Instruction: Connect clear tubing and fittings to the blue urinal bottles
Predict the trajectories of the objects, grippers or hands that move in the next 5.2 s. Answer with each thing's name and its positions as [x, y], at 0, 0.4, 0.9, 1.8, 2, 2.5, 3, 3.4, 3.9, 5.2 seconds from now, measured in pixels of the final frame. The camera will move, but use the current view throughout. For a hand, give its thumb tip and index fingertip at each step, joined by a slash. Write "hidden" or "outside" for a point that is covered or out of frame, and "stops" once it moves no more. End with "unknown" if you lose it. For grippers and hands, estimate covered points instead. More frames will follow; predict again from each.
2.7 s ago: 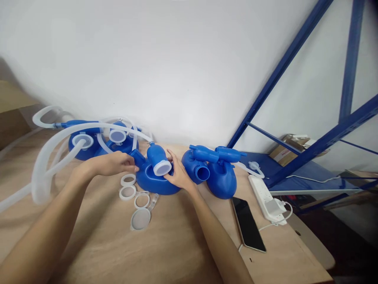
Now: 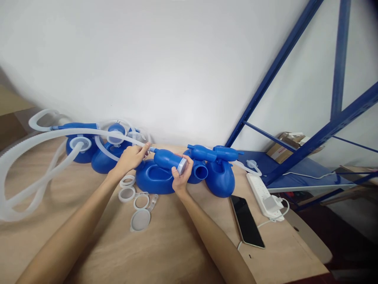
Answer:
blue funnel attachment: [168, 160] [172, 158] [181, 152] [187, 165] [188, 167] [189, 163] [223, 150] [189, 147] [170, 151] [147, 141]
clear corrugated tube: [27, 145] [22, 138] [36, 121] [40, 136] [31, 141] [24, 146] [31, 134] [33, 144] [44, 213] [44, 213]
translucent lid with strap: [182, 166] [189, 162] [203, 158] [211, 161] [212, 163] [215, 155] [260, 145] [209, 145] [192, 145] [172, 136]
white plastic ring: [181, 166] [187, 161] [202, 157] [208, 161] [208, 163] [211, 155] [256, 144] [205, 145] [190, 144] [169, 136]
left hand: [150, 143]/[147, 157] [151, 144]/[147, 160] [155, 141]/[148, 149] [176, 186]/[162, 165] [180, 185]/[167, 171] [184, 185]/[163, 171] [169, 163]/[158, 163] [140, 149]/[142, 147] [166, 161]/[161, 142] [149, 154]/[141, 132]
right hand: [173, 167]/[181, 156] [182, 160]/[188, 151] [194, 157]/[202, 144] [192, 162]/[202, 146] [191, 166]/[201, 148] [199, 151]/[206, 141] [248, 142]/[248, 133] [192, 146]/[202, 134] [189, 143]/[185, 137] [171, 155]/[171, 152]

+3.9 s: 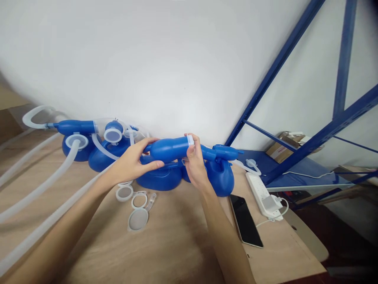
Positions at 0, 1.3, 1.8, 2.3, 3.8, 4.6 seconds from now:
blue funnel attachment: [168, 150] [145, 140] [154, 150] [148, 149] [143, 150] [144, 141]
translucent lid with strap: [191, 144] [171, 135] [180, 150] [181, 153] [166, 194] hidden
white plastic ring: [190, 143] [168, 135] [178, 150] [176, 152] [166, 153] hidden
left hand: [164, 160]/[159, 140] [147, 152]/[139, 130] [146, 155]/[150, 137] [147, 159]/[144, 132] [145, 153]/[141, 138] [144, 137]/[140, 130]
right hand: [188, 142]/[185, 135] [169, 154]/[170, 150] [169, 148]/[172, 142] [179, 151]/[172, 144] [162, 157]/[164, 160] [149, 204]/[151, 201]

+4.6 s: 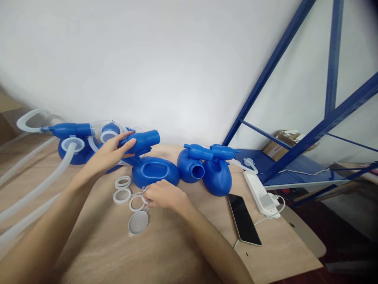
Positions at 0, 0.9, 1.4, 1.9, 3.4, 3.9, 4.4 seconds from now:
blue funnel attachment: [141, 142] [161, 151] [161, 154] [165, 150] stops
blue urinal bottle: [155, 171] [156, 176] [160, 178] [165, 173] [148, 160] stops
clear corrugated tube: [28, 219] [28, 219] [28, 219] [28, 219] outside outside [54, 217]
left hand: [140, 138]/[136, 131] [158, 150]/[156, 145] [160, 154]/[156, 150] [168, 173]/[156, 159] [70, 134]/[62, 125] [17, 109]/[9, 108] [108, 138]/[101, 141]
right hand: [146, 205]/[149, 203] [163, 174]/[170, 167] [164, 167]/[171, 165] unknown

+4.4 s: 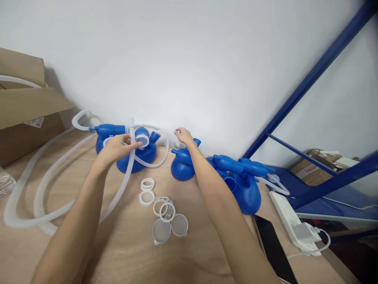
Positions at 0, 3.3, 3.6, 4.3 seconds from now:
clear corrugated tube: [108, 212] [78, 250] stops
blue urinal bottle: [103, 147] [119, 179] [119, 180] [121, 181]
blue funnel attachment: [111, 130] [108, 156] [106, 161] [117, 159]
clear corrugated tube with cap: [11, 219] hidden outside hidden
translucent lid with strap: [128, 130] [107, 169] [103, 176] [115, 173]
white plastic ring: hidden [107, 167] [103, 174] [115, 172]
left hand: [144, 141]/[136, 143] [89, 164]/[85, 150] [97, 168]/[95, 167] unknown
right hand: [176, 131]/[176, 132] [131, 172]/[131, 154] [128, 171]/[131, 157] [130, 170]/[132, 158]

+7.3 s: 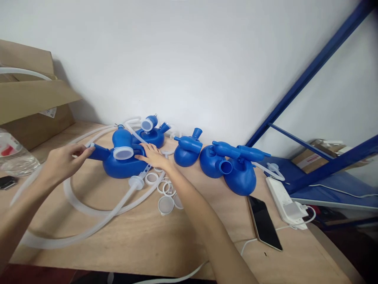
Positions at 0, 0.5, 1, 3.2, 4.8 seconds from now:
blue funnel attachment: [122, 142] [122, 142] [122, 142] [128, 147] [127, 146]
translucent lid with strap: [123, 154] [123, 154] [123, 154] [134, 156] hidden
white plastic ring: [123, 152] [123, 152] [123, 152] [133, 155] [134, 153]
left hand: [94, 147]/[88, 155] [97, 144]/[96, 151] [116, 170]/[111, 176] [127, 129]/[113, 126] [124, 129]/[107, 120]
right hand: [134, 154]/[138, 143] [134, 156]/[137, 143] [135, 156]/[138, 144] [126, 158]/[125, 154] [132, 154]/[135, 153]

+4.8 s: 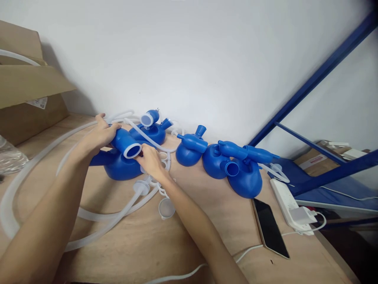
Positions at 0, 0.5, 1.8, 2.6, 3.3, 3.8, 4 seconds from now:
blue urinal bottle: [123, 166] [123, 166] [123, 166] [123, 166] [111, 169] [100, 168] [100, 168]
blue funnel attachment: [126, 143] [125, 142] [120, 141] [126, 146] [118, 147] [112, 147] [127, 141]
clear corrugated tube with cap: [7, 209] [7, 209] [7, 209] [7, 209] [5, 210] [4, 211] outside
translucent lid with strap: hidden [145, 177] [179, 177] stops
white plastic ring: [133, 151] [132, 149] [129, 149] [148, 160] [160, 166] [160, 166] hidden
left hand: [122, 125]/[103, 114] [121, 125]/[104, 115] [115, 125]/[115, 127] [122, 124]/[115, 120] unknown
right hand: [131, 153]/[134, 152] [128, 158]/[135, 158] [117, 155]/[125, 161] [113, 166]/[135, 133] [113, 170]/[112, 152] [102, 169]/[105, 148] [114, 164]/[124, 129]

